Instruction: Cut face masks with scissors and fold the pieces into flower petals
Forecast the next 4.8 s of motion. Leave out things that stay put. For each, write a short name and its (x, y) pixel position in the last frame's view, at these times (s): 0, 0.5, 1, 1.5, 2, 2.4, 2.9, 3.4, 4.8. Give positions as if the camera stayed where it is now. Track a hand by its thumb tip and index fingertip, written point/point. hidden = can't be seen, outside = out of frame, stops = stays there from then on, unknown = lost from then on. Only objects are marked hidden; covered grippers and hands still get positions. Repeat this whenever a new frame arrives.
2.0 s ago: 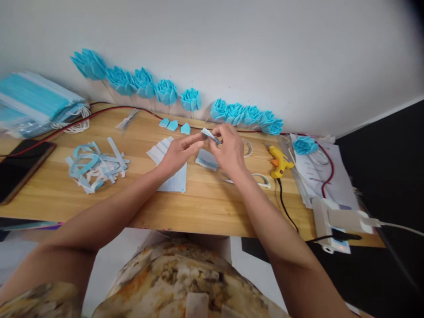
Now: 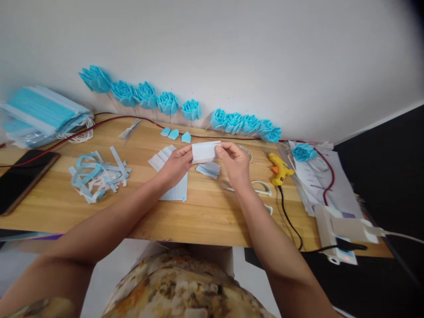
small blue and white mask square: (205, 152) (204, 155) (206, 153) (205, 158) (194, 144) (195, 142) (210, 172) hidden (208, 167)
stack of cut mask squares: (208, 170) (208, 170) (208, 170) (208, 170) (208, 170) (209, 170) (223, 237) (222, 179) (206, 205)
left hand: (203, 149)/(208, 150) (203, 149)/(200, 152) (205, 153)/(202, 155) (204, 154)/(202, 156) (190, 140)/(187, 144) (192, 137)/(187, 142) (210, 164)/(209, 167) (210, 141)/(221, 151) (211, 202)/(210, 205)
right hand: (216, 147)/(214, 147) (211, 152)/(209, 147) (209, 151)/(212, 136) (207, 154)/(207, 140) (221, 153)/(216, 142) (215, 167)/(214, 168) (229, 225)/(225, 224) (222, 179)/(216, 169) (231, 152)/(229, 152)

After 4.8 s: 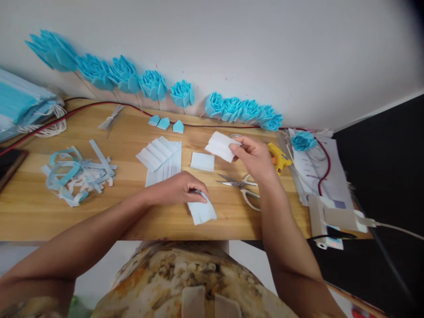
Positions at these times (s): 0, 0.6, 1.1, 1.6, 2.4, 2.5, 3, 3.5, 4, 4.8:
stack of cut mask squares: (201, 208) (204, 195) (198, 198) (199, 168) (199, 166) (199, 166) (204, 186) (205, 205) (197, 196) (197, 164)
left hand: (207, 201)/(206, 203) (205, 192)/(203, 195) (199, 188)/(197, 191) (198, 162)/(196, 164) (197, 159)/(194, 165) (198, 160)/(196, 163) (204, 174)/(201, 180) (207, 196)/(204, 201) (199, 184)/(194, 190) (195, 157)/(192, 162)
right hand: (229, 146)/(226, 145) (210, 159)/(205, 146) (212, 156)/(205, 152) (210, 155)/(202, 157) (207, 160)/(205, 164) (207, 160)/(206, 164) (230, 143)/(228, 146) (209, 157)/(209, 159) (210, 157)/(207, 157) (212, 154)/(203, 164)

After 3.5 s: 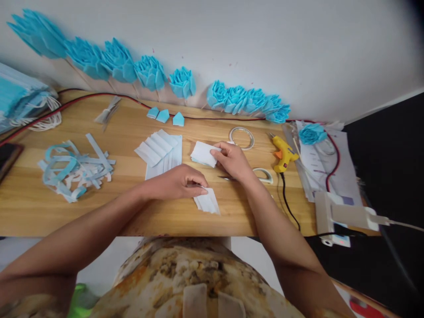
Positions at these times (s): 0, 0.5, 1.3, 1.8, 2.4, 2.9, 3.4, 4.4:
stack of cut mask squares: (207, 201) (198, 192) (198, 158) (199, 156) (204, 156) stops
left hand: (208, 193)/(206, 198) (200, 180)/(195, 185) (196, 151)/(193, 157) (196, 149)/(195, 152) (207, 195)/(205, 201) (199, 176)/(198, 182) (198, 176)/(198, 183) (201, 177)/(207, 172)
right hand: (211, 152)/(210, 154) (212, 151)/(209, 152) (214, 148)/(205, 159) (213, 149)/(214, 156) (211, 153)/(212, 158) (209, 152)/(209, 158) (209, 153)/(199, 146) (221, 146)/(221, 152)

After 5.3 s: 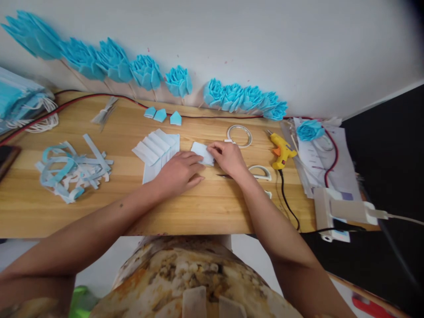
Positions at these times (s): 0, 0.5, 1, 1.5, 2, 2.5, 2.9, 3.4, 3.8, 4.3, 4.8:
stack of cut mask squares: (203, 154) (203, 154) (195, 148) (199, 150) (197, 154) (197, 161) (193, 150) (194, 155) (195, 159) (191, 158) (200, 146)
left hand: (201, 176)/(203, 171) (201, 176)/(200, 175) (199, 155)/(190, 128) (193, 157)/(193, 146) (194, 153)/(191, 153) (197, 156)/(191, 154) (191, 146)/(188, 144) (196, 149)/(191, 151) (196, 156)/(194, 156) (191, 146)/(190, 151) (173, 128)/(176, 121)
right hand: (209, 149)/(207, 152) (206, 153)/(207, 149) (200, 149)/(205, 148) (202, 156)/(198, 139) (200, 153)/(201, 153) (200, 153)/(198, 151) (197, 154)/(200, 146) (202, 149)/(213, 159) (202, 150)/(211, 160) (200, 154)/(203, 157) (210, 143)/(209, 146)

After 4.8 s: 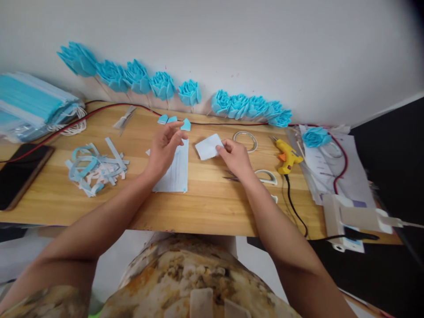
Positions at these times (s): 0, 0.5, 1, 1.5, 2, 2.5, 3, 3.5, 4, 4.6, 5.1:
stack of cut mask squares: (209, 147) (210, 158) stops
pleated blue and white mask piece: (148, 152) (148, 152) (148, 152) (148, 152) (148, 152) (167, 152) (171, 152) (203, 156) (201, 147) (174, 155) (174, 179)
left hand: (185, 132)/(187, 127) (192, 143)/(195, 135) (197, 142)/(196, 141) (200, 154)/(209, 148) (190, 164)/(195, 158) (171, 159)/(170, 151) (174, 132)/(171, 136) (191, 130)/(193, 134) (188, 146)/(181, 150) (176, 129)/(183, 134) (181, 135)/(180, 130)
right hand: (217, 147)/(216, 150) (226, 141)/(229, 133) (227, 143)/(222, 133) (225, 149)/(211, 144) (221, 155)/(208, 149) (219, 154)/(208, 148) (208, 153)/(214, 116) (217, 128)/(217, 128) (227, 128)/(226, 130) (199, 161)/(195, 163) (193, 163)/(186, 165)

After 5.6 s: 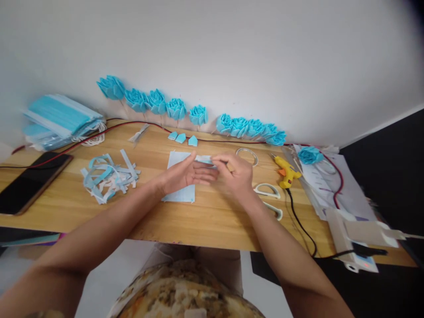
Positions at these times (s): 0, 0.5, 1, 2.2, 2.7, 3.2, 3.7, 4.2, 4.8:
pleated blue and white mask piece: (205, 161) (188, 160) (200, 169) (203, 160) (208, 162) (207, 164) (205, 155) (203, 158) (202, 158)
left hand: (199, 148)/(212, 168) (192, 149)/(192, 153) (208, 170)/(209, 174) (199, 153)/(196, 158) (203, 160)/(200, 160) (202, 160)/(200, 164) (199, 155)/(196, 158) (195, 155)/(194, 158) (199, 153)/(195, 156)
right hand: (213, 160)/(208, 161) (197, 176)/(189, 180) (206, 164)/(202, 166) (213, 158)/(211, 155) (217, 155)/(215, 160) (202, 169)/(203, 153) (211, 163)/(209, 145) (210, 165)/(209, 148) (210, 166)/(207, 144)

